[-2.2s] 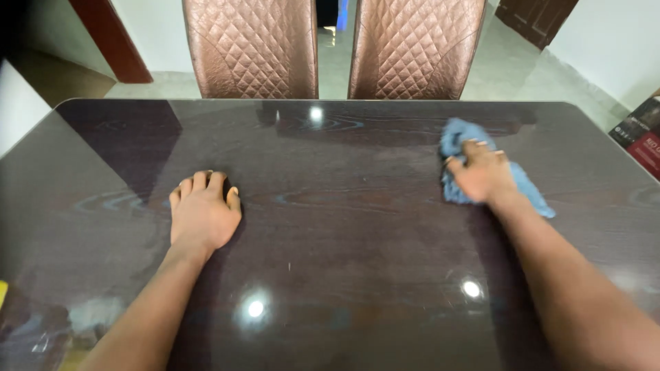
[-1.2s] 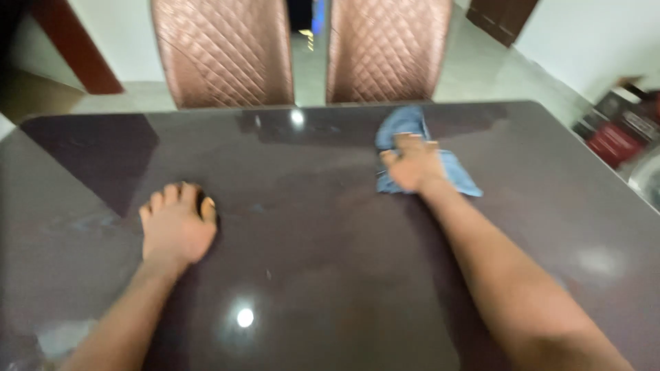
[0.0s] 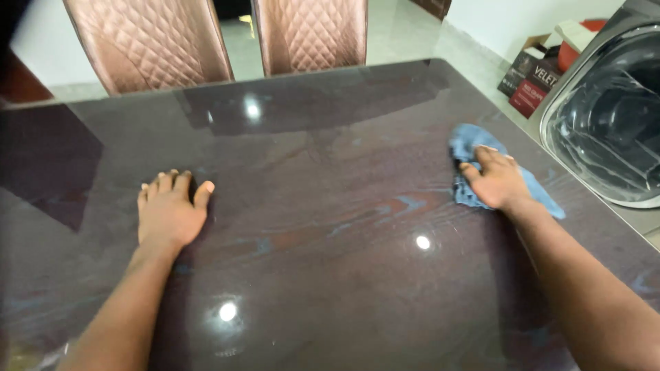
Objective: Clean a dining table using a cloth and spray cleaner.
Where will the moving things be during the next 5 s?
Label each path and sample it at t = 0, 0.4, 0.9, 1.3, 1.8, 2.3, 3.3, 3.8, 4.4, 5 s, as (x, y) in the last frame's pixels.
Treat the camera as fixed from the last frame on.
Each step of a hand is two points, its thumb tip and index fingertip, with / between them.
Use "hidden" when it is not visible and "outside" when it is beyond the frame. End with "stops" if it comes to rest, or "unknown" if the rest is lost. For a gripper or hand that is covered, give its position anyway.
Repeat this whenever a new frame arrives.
blue cleaning cloth: (495, 173) (290, 202) (529, 178) (356, 212) (443, 182) (545, 225) (547, 199) (518, 186) (393, 152) (450, 156)
right hand: (451, 164)/(462, 144) (269, 213)/(277, 178) (480, 163)/(499, 149) (337, 221)/(342, 182) (406, 179)/(413, 169) (504, 224)/(510, 191) (503, 178)/(532, 163) (472, 178)/(490, 158) (361, 148)/(382, 129) (411, 146)/(433, 128)

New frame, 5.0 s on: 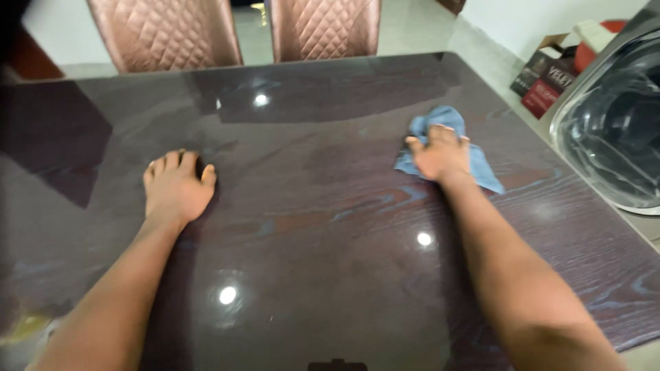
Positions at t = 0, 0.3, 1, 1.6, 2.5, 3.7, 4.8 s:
blue cleaning cloth: (445, 153) (378, 164) (338, 205) (347, 135) (454, 110) (575, 153) (615, 336)
left hand: (210, 169)/(193, 154) (217, 168)/(201, 153) (220, 170)/(204, 152) (218, 171)/(202, 155) (269, 127)/(250, 119) (312, 137)/(299, 124) (485, 240)/(465, 210)
right hand: (407, 140)/(430, 124) (357, 165)/(367, 138) (325, 225)/(319, 188) (317, 140)/(323, 131) (424, 114)/(418, 104) (548, 135)/(567, 124) (579, 338)/(587, 286)

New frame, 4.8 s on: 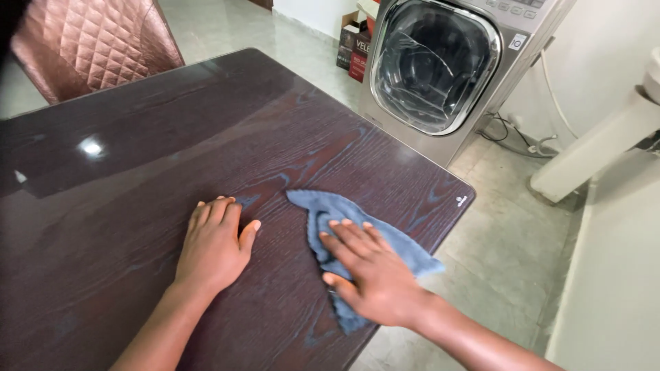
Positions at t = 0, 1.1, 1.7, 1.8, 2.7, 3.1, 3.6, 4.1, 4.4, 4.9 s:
blue cleaning cloth: (356, 249) (236, 153) (67, 241) (35, 280) (21, 287) (17, 287) (18, 284) (182, 171) (270, 142) (342, 133)
yellow spray bottle: hidden outside outside outside hidden outside outside outside outside (15, 253)
left hand: (256, 221)/(236, 204) outside outside unknown
right hand: (333, 264)/(334, 222) (193, 167)/(203, 139) (8, 283)/(5, 248) outside outside outside outside (154, 187)/(150, 162) (244, 151)/(244, 129) (318, 137)/(320, 116)

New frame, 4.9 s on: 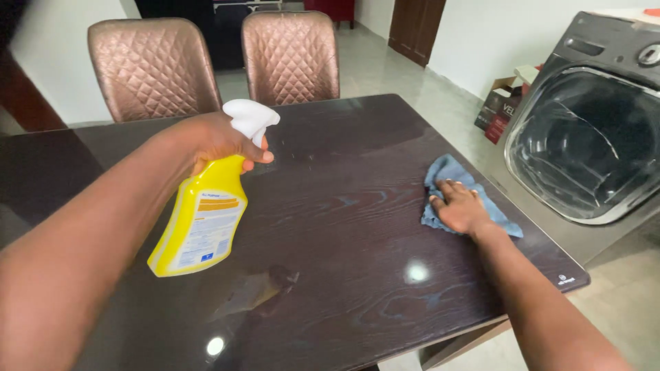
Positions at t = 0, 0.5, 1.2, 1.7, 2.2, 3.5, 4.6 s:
blue cleaning cloth: (460, 201) (465, 195) (411, 180) (259, 209) (372, 183) (575, 178) (183, 274)
yellow spray bottle: (209, 201) (216, 207) (31, 239) outside (114, 217) (177, 221) outside
left hand: (270, 162)/(264, 149) (271, 168)/(265, 157) (86, 174)/(76, 166) (18, 206)/(13, 200) (170, 176)/(172, 164) (230, 169)/(227, 150) outside
right hand: (435, 197)/(442, 180) (435, 192)/(441, 174) (386, 178)/(391, 162) (237, 214)/(236, 194) (365, 184)/(370, 169) (576, 134)/(570, 147) (127, 314)/(113, 291)

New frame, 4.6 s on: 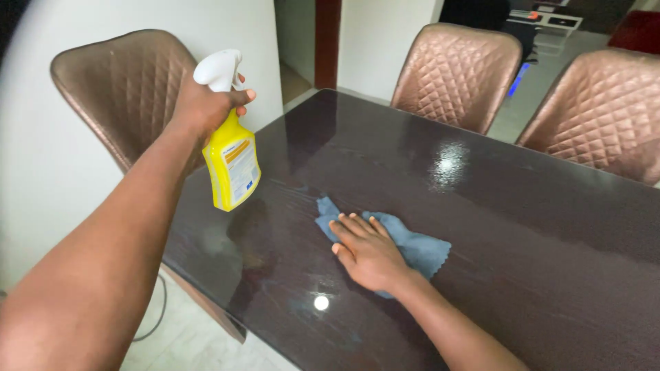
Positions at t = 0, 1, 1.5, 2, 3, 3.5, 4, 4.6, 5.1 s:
blue cleaning cloth: (390, 245) (428, 233) (575, 273) (647, 307) (523, 263) (483, 200) (595, 215) (390, 152) (649, 223)
yellow spray bottle: (230, 146) (149, 184) (182, 186) hidden hidden hidden hidden hidden hidden
left hand: (252, 98)/(240, 87) (162, 202)/(121, 204) (345, 189)/(329, 178) (389, 179)/(372, 158) (366, 188)/(354, 174) (364, 190)/(355, 178) (359, 190)/(351, 176) (363, 194)/(355, 178) (358, 194)/(349, 179)
right hand: (340, 247)/(338, 222) (384, 226)/(388, 203) (535, 255)/(534, 232) (584, 265)/(594, 248) (491, 262)/(481, 251) (442, 184)/(448, 176) (554, 191)/(565, 187) (363, 146)/(364, 136) (607, 193)/(624, 187)

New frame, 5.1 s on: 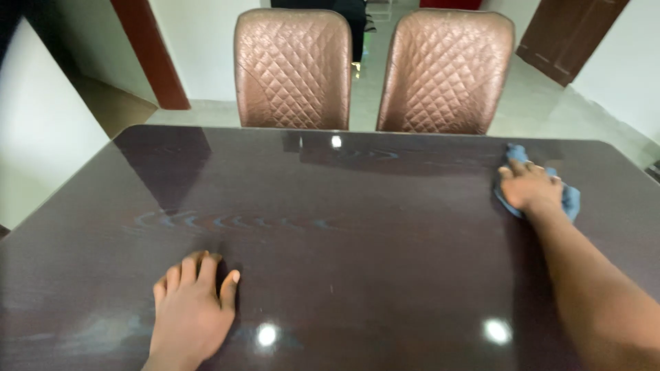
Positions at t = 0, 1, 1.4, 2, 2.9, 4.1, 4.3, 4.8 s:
blue cleaning cloth: (536, 189) (640, 312) outside (499, 262) (505, 279) (375, 293) (441, 262) (378, 306)
left hand: (235, 276)/(216, 256) (238, 262)/(224, 248) (232, 263)/(226, 246) (231, 261)/(224, 244) (230, 262)/(223, 241) (234, 261)/(226, 246) (235, 256)/(227, 245) (352, 302)/(339, 304)
right hand: (496, 167)/(506, 155) (562, 266)/(574, 248) outside (445, 245)/(452, 234) (441, 257)/(453, 231) (353, 302)/(340, 272) (402, 263)/(422, 235) (368, 277)/(363, 257)

